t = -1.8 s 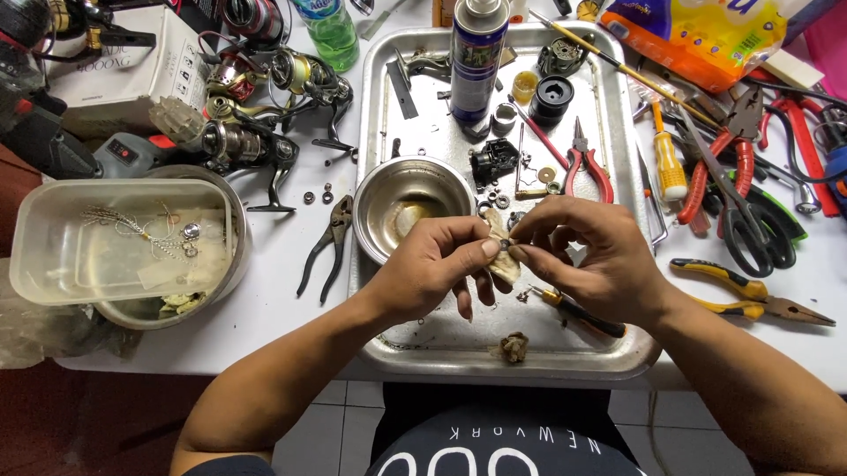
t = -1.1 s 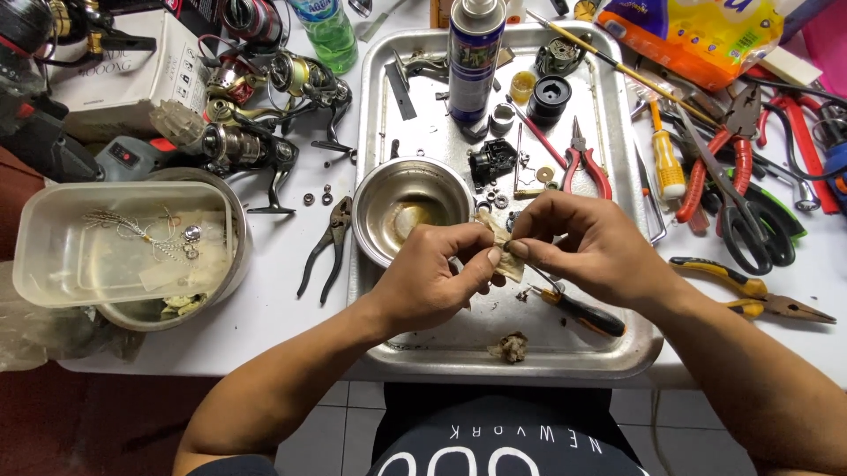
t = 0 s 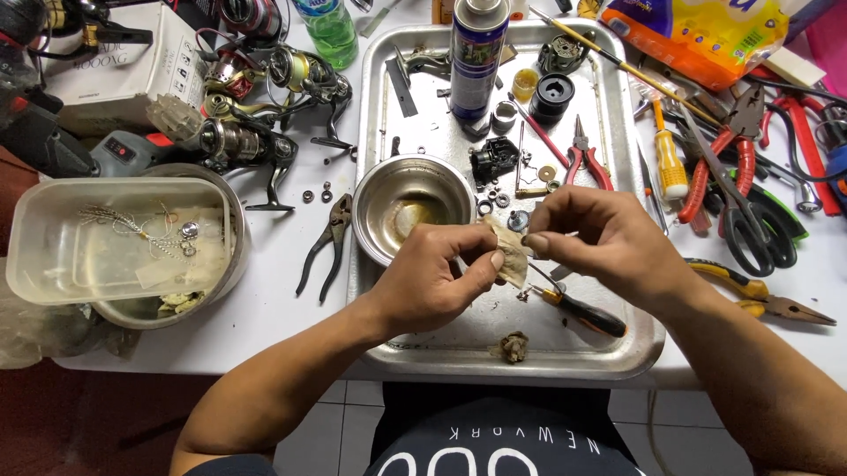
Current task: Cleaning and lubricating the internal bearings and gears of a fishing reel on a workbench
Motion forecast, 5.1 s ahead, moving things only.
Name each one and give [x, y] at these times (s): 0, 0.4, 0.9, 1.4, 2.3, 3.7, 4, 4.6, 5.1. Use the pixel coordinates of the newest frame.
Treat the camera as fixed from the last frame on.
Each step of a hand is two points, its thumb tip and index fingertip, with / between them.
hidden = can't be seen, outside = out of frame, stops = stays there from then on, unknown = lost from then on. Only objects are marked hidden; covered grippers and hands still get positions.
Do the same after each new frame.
stained tissue: [510, 254] [497, 251] [483, 258] [493, 277] hidden hidden hidden hidden [459, 246]
small metal reel part: [524, 241] [522, 243] [524, 236] [567, 186] hidden hidden hidden hidden hidden
dark sandpaper strip: [542, 231] [542, 231] [542, 231] [542, 231] [542, 231] [540, 255] [540, 255] [557, 253] [483, 230]
flat gray metal strip: [574, 262] [574, 262] [574, 262] [574, 262] [578, 258] [578, 281] stops
left hand: [501, 252]/[502, 269] [498, 266]/[467, 281] [499, 260]/[519, 250] [524, 290]/[519, 280] [530, 305]/[502, 298] [518, 277]/[516, 271] [517, 275]/[513, 271] [517, 273]/[514, 268] [500, 245]/[497, 226]
right hand: [531, 243]/[531, 239] [531, 244]/[531, 244] [532, 236]/[532, 239] [566, 190]/[574, 183] [598, 269]/[590, 253] [554, 251]/[553, 240] [551, 248]/[546, 241] [562, 237]/[569, 228] [512, 208]/[517, 203]

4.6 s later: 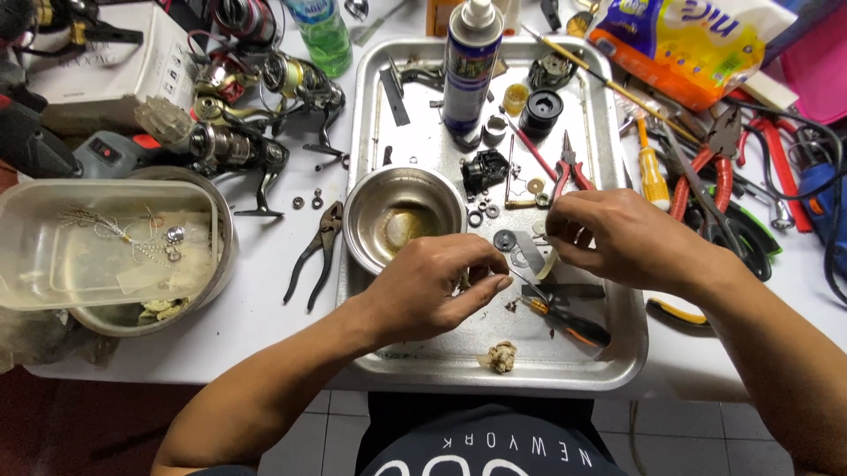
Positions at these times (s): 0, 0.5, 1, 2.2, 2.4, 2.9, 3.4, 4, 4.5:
stained tissue: hidden [451, 256] [427, 242] hidden hidden hidden hidden hidden [453, 271]
dark sandpaper strip: [547, 264] [481, 240] [463, 220] [475, 210] [479, 210] [487, 211] [504, 215] [507, 213] [498, 220]
left hand: [508, 284]/[505, 278] [492, 255]/[490, 237] [495, 228]/[485, 232] [487, 245]/[486, 253] [484, 246]/[485, 253] [487, 248]/[490, 250] [487, 242]/[499, 231] [482, 246]/[499, 223] [497, 256]/[514, 234]
right hand: [551, 248]/[558, 240] [504, 219]/[509, 214] [501, 230]/[508, 227] [502, 230]/[504, 237] [499, 234]/[503, 240] [500, 232]/[502, 242] [501, 243]/[501, 246] [497, 233]/[500, 239] [510, 226]/[512, 240]

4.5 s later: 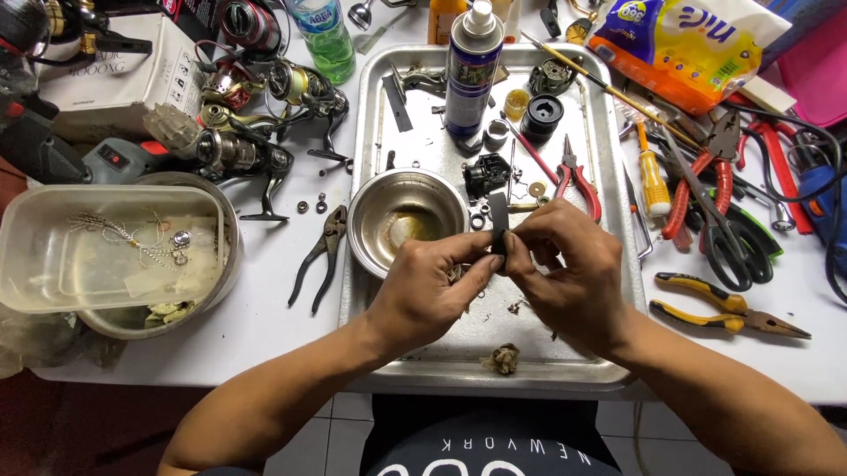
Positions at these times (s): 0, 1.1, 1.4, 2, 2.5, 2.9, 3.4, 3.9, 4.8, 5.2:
stained tissue: [455, 274] [459, 276] [459, 277] [456, 276] [456, 277] [457, 275] hidden hidden [441, 263] [443, 266]
left hand: [499, 258]/[515, 236] [496, 259]/[509, 236] [496, 260]/[507, 239] [497, 254]/[509, 236] [490, 252]/[503, 243] [491, 250]/[501, 240] [488, 250]/[501, 238] [490, 248]/[503, 231] [481, 243]/[497, 228] [484, 245]/[496, 237]
right hand: [511, 228]/[513, 242] [515, 229]/[518, 244] [517, 229]/[517, 243] [509, 234]/[509, 249] [507, 233]/[507, 245] [506, 239]/[504, 249] [502, 238]/[500, 250] [504, 235]/[500, 245] [510, 234]/[508, 243] [495, 249]/[492, 257]

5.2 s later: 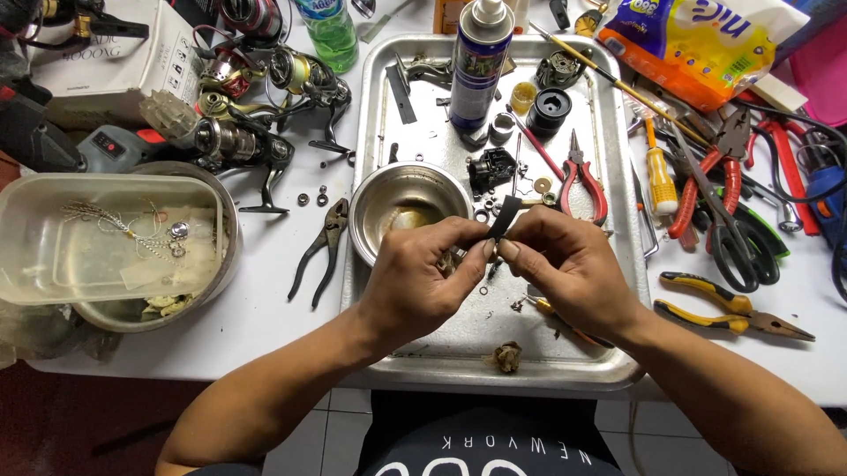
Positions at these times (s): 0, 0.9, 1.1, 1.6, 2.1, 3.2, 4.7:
left hand: [490, 242]/[502, 235] [489, 245]/[495, 239] [490, 244]/[499, 238] [496, 253]/[515, 227] [492, 249]/[513, 225] stops
right hand: [500, 247]/[497, 254] [503, 243]/[505, 250] [501, 244]/[506, 250] [510, 231]/[510, 241] [506, 232]/[507, 241] [492, 241]/[497, 248] [503, 239]/[505, 247]

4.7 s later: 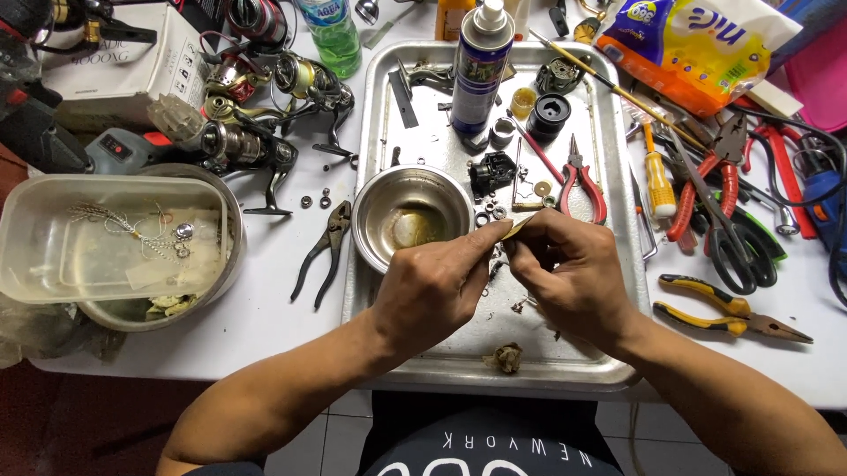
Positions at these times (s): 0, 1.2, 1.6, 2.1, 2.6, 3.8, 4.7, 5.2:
stained tissue: hidden [465, 275] [464, 276] [465, 275] [464, 275] [463, 278] [463, 276] [450, 263]
dark sandpaper strip: [515, 227] [516, 223] [515, 224] [516, 223] [515, 223] [502, 221] [512, 224] [495, 217]
left hand: [487, 246]/[515, 222] [495, 250]/[516, 220] [496, 245]/[517, 216] [493, 249]/[518, 223] [490, 244]/[516, 217] [490, 248]/[508, 235] [492, 245]/[517, 222] [487, 243]/[498, 217]
right hand: [505, 241]/[507, 248] [506, 237]/[507, 242] [501, 239]/[501, 245] [505, 239]/[503, 245] [504, 241]/[500, 247] [511, 234]/[510, 245] [501, 244]/[502, 250] [530, 224]/[523, 228]

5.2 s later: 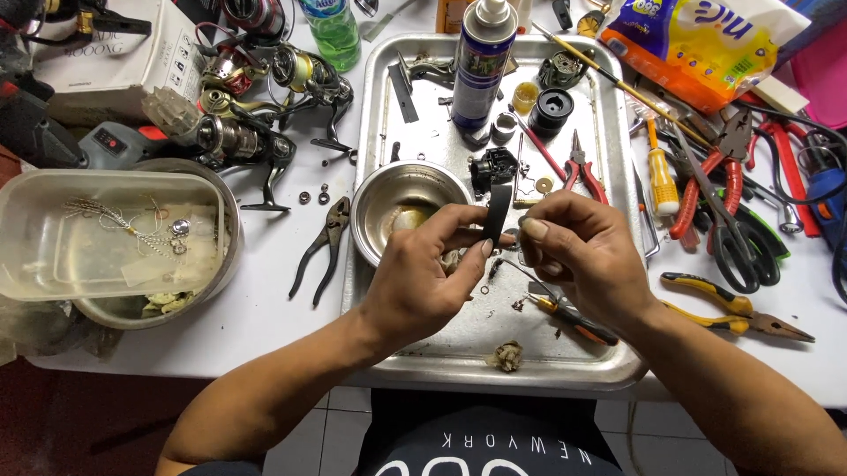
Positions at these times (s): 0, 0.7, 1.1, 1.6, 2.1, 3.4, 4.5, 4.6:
stained tissue: [450, 260] [450, 262] [451, 262] [454, 265] [459, 267] [464, 277] stops
dark sandpaper strip: [496, 214] [500, 217] [500, 219] [508, 219] [513, 219] [519, 225] stops
left hand: [488, 241]/[499, 214] [492, 247]/[495, 255] [491, 248]/[491, 257] [495, 249]/[500, 252] [494, 252]/[511, 234] stops
right hand: [532, 221]/[525, 225] [505, 246]/[500, 256] [501, 256]/[495, 258] [499, 249]/[498, 250] [509, 246]/[510, 257] [508, 245]/[511, 258] [509, 248]/[507, 264] [507, 242]/[505, 258]

